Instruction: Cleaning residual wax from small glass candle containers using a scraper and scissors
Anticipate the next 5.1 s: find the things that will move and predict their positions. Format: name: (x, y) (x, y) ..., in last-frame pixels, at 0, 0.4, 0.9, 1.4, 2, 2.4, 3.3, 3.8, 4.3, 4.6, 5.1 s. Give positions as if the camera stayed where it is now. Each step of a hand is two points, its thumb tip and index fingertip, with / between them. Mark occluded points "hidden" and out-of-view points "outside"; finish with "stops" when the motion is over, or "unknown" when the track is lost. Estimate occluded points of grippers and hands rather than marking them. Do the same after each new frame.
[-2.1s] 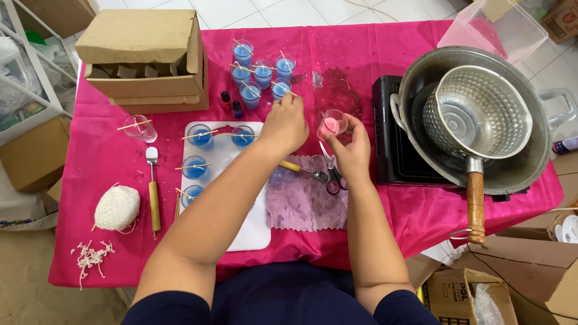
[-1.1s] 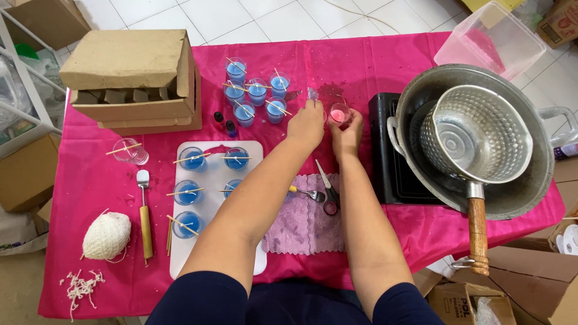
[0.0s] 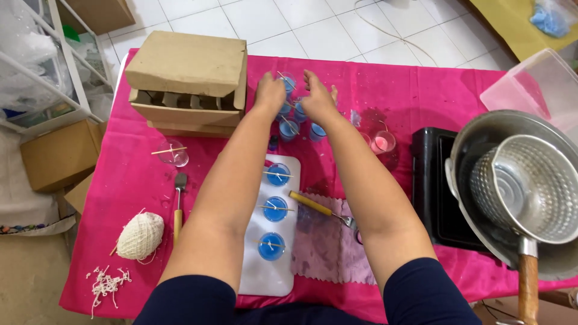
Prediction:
small glass with blue candle: (286, 86) (289, 86) (298, 71) (344, 123) (345, 228) (334, 237) (333, 242) stops
thin wooden wick stick: (284, 78) (290, 73) (299, 65) (344, 116) (346, 224) (334, 234) (334, 238) stops
black-handled scissors: (376, 232) (376, 232) (376, 232) (376, 232) (376, 232) (376, 232) (370, 234) (385, 279) (372, 285) (368, 282) (364, 278)
left hand: (277, 83)/(275, 80) (287, 76)/(279, 91) (291, 58)/(292, 74) (331, 117)/(331, 138) (347, 254)/(336, 229) (332, 267)/(320, 239) (326, 251)/(318, 232) (319, 245)/(316, 244) (322, 246)/(318, 247) stops
right hand: (308, 102)/(305, 71) (304, 98)/(298, 75) (307, 92)/(313, 56) (331, 133)/(363, 99) (338, 236)/(360, 205) (328, 248)/(348, 217) (365, 245)/(372, 234) (375, 291)/(383, 268) (368, 296)/(369, 274) (366, 294)/(367, 273) (364, 292)/(364, 275)

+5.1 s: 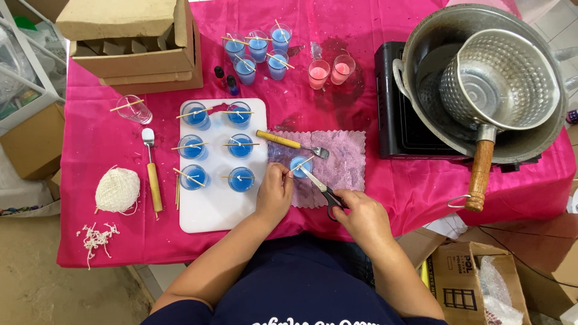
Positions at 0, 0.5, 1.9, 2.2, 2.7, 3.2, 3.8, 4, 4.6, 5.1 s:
thin wooden wick stick: (302, 163) (301, 163) (304, 173) (306, 177) (305, 180) (305, 181) (307, 188) (311, 182) (312, 182) (326, 176)
black-handled scissors: (326, 190) (326, 191) (328, 157) stops
left hand: (288, 172)/(286, 176) (288, 172)/(286, 176) (286, 181)/(289, 188) (291, 183)/(295, 190) (298, 185)/(298, 182) (295, 184)/(295, 188) (296, 184)/(296, 187) (306, 191)/(306, 196) (297, 187)/(300, 192) (300, 192)/(298, 192)
right hand: (335, 211)/(334, 195) (335, 207)/(332, 194) (317, 173)/(312, 163) (315, 173)/(311, 172) (310, 178)/(308, 176) (310, 178)/(308, 177) (319, 185)/(314, 183) (322, 181)/(321, 177) (329, 177)/(325, 174) (339, 170)/(337, 170)

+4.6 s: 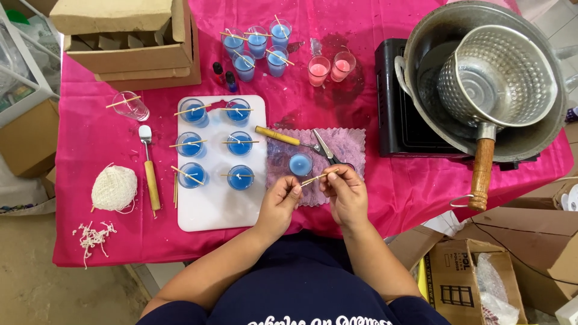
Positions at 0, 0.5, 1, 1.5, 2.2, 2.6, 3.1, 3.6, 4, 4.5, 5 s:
thin wooden wick stick: (313, 180) (327, 174) (309, 185) (292, 171) (290, 171) (296, 175) (300, 178) (301, 178) (302, 180) stops
wooden-handled metal scraper: (291, 140) (291, 140) (291, 140) (291, 139) (348, 132) (342, 189) (330, 194) (331, 197) stops
left hand: (299, 185)/(301, 190) (301, 190)/(299, 190) (308, 190)/(308, 184) (292, 181)/(295, 171) (290, 178)/(294, 175) (298, 190)/(299, 176) (303, 201)/(301, 176) (303, 202)/(300, 175) (305, 204)/(302, 178) stops
right hand: (330, 175)/(327, 172) (341, 168)/(338, 168) (314, 179)/(316, 180) (313, 151)/(310, 146) (333, 166)/(328, 148) (332, 184)/(323, 193) (317, 193)/(313, 194) (319, 196)/(316, 202) stops

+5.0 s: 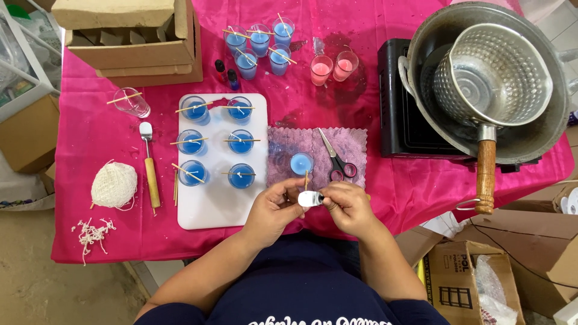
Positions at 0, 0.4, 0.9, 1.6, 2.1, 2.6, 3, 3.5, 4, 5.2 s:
thin wooden wick stick: (306, 182) (306, 183) (307, 185) (309, 199) (305, 194) (302, 190) (305, 193) (304, 191) hidden (308, 181)
wooden-handled metal scraper: (335, 198) (333, 199) (333, 198) (341, 188) (332, 186) (324, 185) (319, 177) stops
left hand: (309, 207)/(305, 180) (308, 207)/(304, 180) (311, 208)/(306, 180) (309, 212)/(311, 190) (296, 208)/(305, 190) (295, 197)/(301, 191) (298, 196)/(302, 192) (298, 194)/(298, 192) (305, 194)/(304, 193) (300, 183)/(295, 156)
right hand: (323, 197)/(318, 201) (319, 198)/(317, 202) (322, 196)/(318, 201) (335, 184)/(328, 190) (335, 183)/(325, 169) (321, 189)/(320, 166) (306, 196)/(307, 193) (311, 190)/(312, 186) (312, 191)/(313, 180) (330, 172)/(331, 168)

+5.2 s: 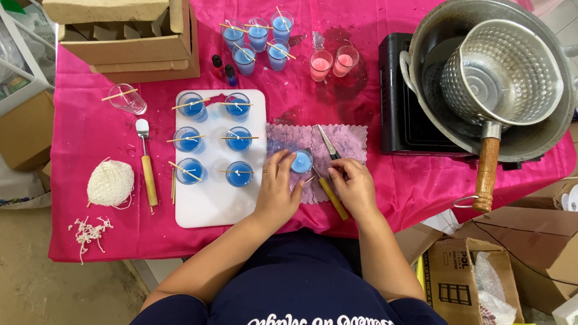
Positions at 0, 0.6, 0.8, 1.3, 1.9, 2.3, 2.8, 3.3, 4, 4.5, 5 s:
small glass with blue candle: (301, 162) (300, 167) (300, 167) (300, 176) (305, 185) (305, 183) (303, 182) (305, 183) (308, 186) stops
wooden-handled metal scraper: (327, 188) (326, 181) (324, 180) (328, 187) (380, 182) (365, 170) (358, 171) (363, 172) (371, 208) (360, 202) (368, 184)
left hand: (300, 181)/(294, 154) (313, 180)/(294, 150) (307, 182)/(294, 152) (311, 185)/(296, 165) (314, 191)/(304, 175) (314, 191)/(306, 182) (310, 191)/(308, 184) (311, 191)/(309, 186) (313, 194)/(310, 188) (313, 194)/(309, 184) (315, 194)/(308, 178)
right hand: (330, 170)/(331, 166) (320, 184)/(319, 174) (320, 184)/(319, 172) (334, 173)/(326, 166) (357, 176)/(351, 172) (357, 172)/(348, 171) (352, 174)/(342, 175) (353, 172)/(344, 173) (355, 189)/(346, 184) (346, 185)/(335, 183) (349, 171)/(339, 175)

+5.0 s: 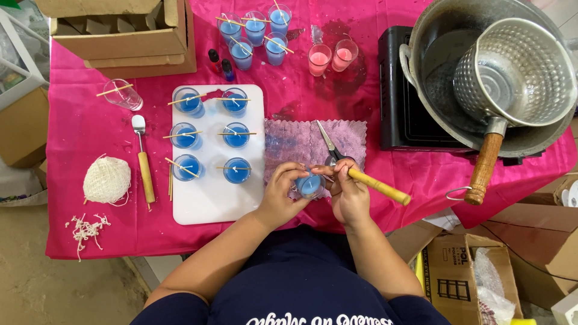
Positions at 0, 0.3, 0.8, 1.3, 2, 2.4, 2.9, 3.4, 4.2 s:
wooden-handled metal scraper: (366, 179) (361, 176) (355, 185) (341, 184) (381, 177) (380, 181) (379, 181) (375, 190) (381, 178)
right hand: (348, 166)/(338, 171) (340, 165)/(338, 165) (320, 173)/(340, 165) (334, 162)/(337, 159) (348, 174)/(340, 171) (342, 174)/(336, 177) (340, 174)/(332, 178) (334, 181)/(329, 181) (352, 164)/(343, 169)

